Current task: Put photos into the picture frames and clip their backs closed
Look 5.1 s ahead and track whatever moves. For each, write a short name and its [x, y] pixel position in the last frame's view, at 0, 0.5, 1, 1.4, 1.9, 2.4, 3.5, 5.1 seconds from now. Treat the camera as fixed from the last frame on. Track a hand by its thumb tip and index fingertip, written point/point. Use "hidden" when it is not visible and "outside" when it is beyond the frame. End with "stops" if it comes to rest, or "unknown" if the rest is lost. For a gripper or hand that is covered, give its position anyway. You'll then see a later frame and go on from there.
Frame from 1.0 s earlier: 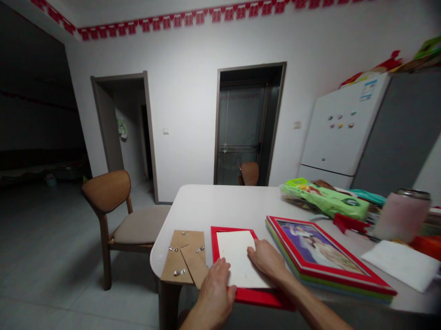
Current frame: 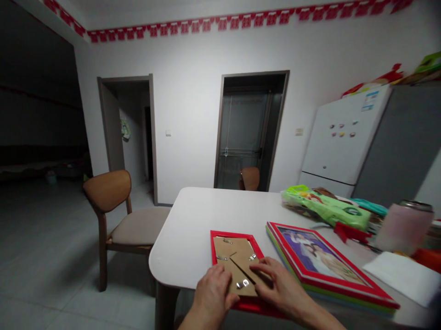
red picture frame (couple portrait): [241, 267] [239, 263] [237, 263] [237, 263] [237, 263] [237, 263] [237, 263] [320, 242]
left hand: [233, 298]/[232, 277] [237, 290]/[236, 277] [240, 305]/[233, 272] [240, 303]/[234, 272] [239, 304]/[232, 272] [240, 304]/[232, 271] [237, 311]/[232, 277] [306, 253]/[300, 245]
right hand: [258, 282]/[247, 267] [256, 279]/[248, 265] [253, 280]/[247, 267] [250, 258]/[249, 260] [249, 277]/[239, 268] [240, 284]/[236, 286] [219, 255]/[219, 263] [347, 243]/[331, 233]

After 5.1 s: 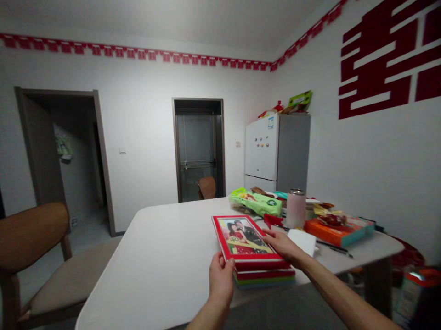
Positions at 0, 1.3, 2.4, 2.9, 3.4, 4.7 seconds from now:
red picture frame (couple portrait): [244, 240] [182, 225] [181, 221] [191, 222] [208, 248] [199, 288]
couple photo with white back: [244, 237] [182, 222] [187, 222] [191, 221] [212, 247] hidden
red picture frame (purple picture): [260, 267] [183, 240] [184, 228] stops
stack of frames with lime-green one: [260, 278] [184, 247] stops
right hand: [260, 235]/[253, 229] [198, 221]/[201, 218] [193, 197]/[190, 216] [190, 238]/[189, 235] [208, 235]/[209, 225] [215, 276]/[213, 273]

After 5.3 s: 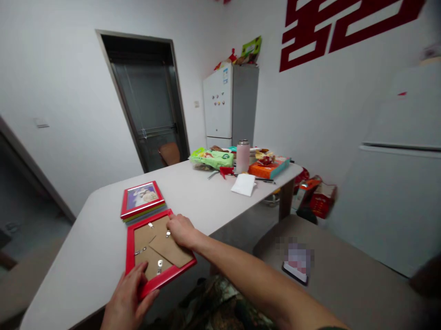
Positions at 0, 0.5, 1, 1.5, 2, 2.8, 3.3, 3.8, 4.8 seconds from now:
red picture frame (couple portrait): [156, 249] [149, 256] [149, 256] [149, 256] [149, 256] [149, 256] [161, 250] [156, 246] [172, 246]
brown backing board with clips: [156, 247] [153, 253] [153, 253] [153, 253] [151, 252] [93, 276] [95, 286] [72, 299] [72, 299]
couple photo with white back: hidden hidden hidden hidden hidden [149, 252] [159, 248] [128, 241] [116, 272]
left hand: [155, 286]/[149, 264] [153, 299]/[145, 294] [151, 306]/[142, 295] [147, 301]/[138, 294] [148, 298]/[142, 289] [75, 291]/[77, 278] [77, 300]/[75, 284] [155, 252]/[155, 228] [103, 302]/[106, 286]
right hand: [169, 231]/[170, 229] [137, 260]/[135, 257] [147, 233]/[150, 234] [155, 254]/[144, 246] [156, 265]/[152, 251] [149, 245]/[150, 233] [178, 232]/[177, 220] [159, 227]/[164, 210] [183, 230]/[183, 224]

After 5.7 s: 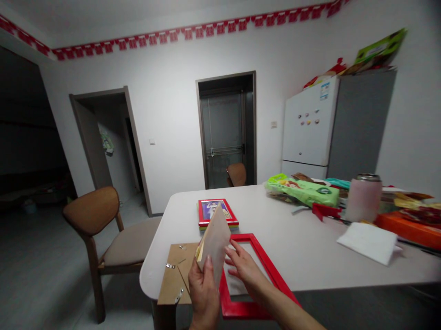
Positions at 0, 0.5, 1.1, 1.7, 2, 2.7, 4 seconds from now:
brown backing board with clips: [181, 272] [181, 272] [181, 272] [182, 269] [211, 264] [240, 266] [240, 266]
couple photo with white back: [214, 245] [252, 265] [243, 269] [241, 265] [241, 265] hidden hidden
left hand: [209, 256]/[208, 244] [231, 293]/[225, 268] [243, 311]/[238, 282] [171, 304]/[174, 277] [209, 301]/[206, 269] [249, 311]/[242, 286] [248, 319]/[237, 281]
right hand: [229, 247]/[222, 240] [262, 252]/[248, 241] [253, 256]/[257, 255] [186, 292]/[187, 273] [228, 281]/[219, 265] [256, 273]/[250, 263] [251, 301]/[243, 297]

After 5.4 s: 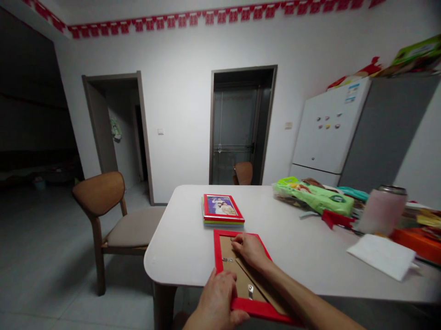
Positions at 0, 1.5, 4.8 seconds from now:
red picture frame (couple portrait): [248, 272] [309, 248] [310, 255]
red picture frame (purple picture): [222, 206] [222, 206] [265, 262]
left hand: [248, 321]/[239, 280] [284, 259]/[260, 236] [251, 301]/[263, 282]

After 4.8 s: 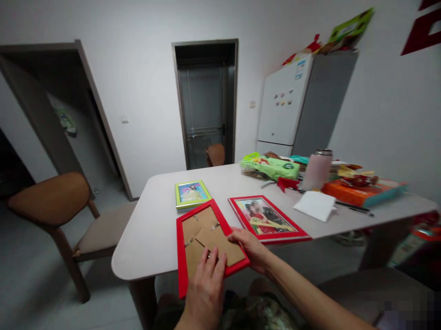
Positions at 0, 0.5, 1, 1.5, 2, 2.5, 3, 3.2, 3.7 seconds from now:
red picture frame (purple picture): [208, 246] [195, 252] [188, 254] stops
brown backing board with clips: [208, 242] [205, 246] [203, 248] [203, 248] [203, 248] [203, 248] [204, 241] [201, 238] [162, 244]
left hand: [215, 275]/[225, 256] [226, 286]/[230, 269] [208, 301]/[199, 270] [206, 302]/[198, 279] [206, 301]/[200, 265] [209, 296]/[199, 260] [209, 286]/[200, 258] [202, 268]/[194, 242] [149, 247]/[149, 237]
right hand: [227, 240]/[215, 235] [229, 243]/[225, 235] [219, 234]/[217, 238] [211, 271]/[204, 274] [185, 245]/[184, 244] [197, 223]/[197, 222] [215, 249]/[210, 237] [215, 239]/[211, 233] [217, 229]/[216, 220]

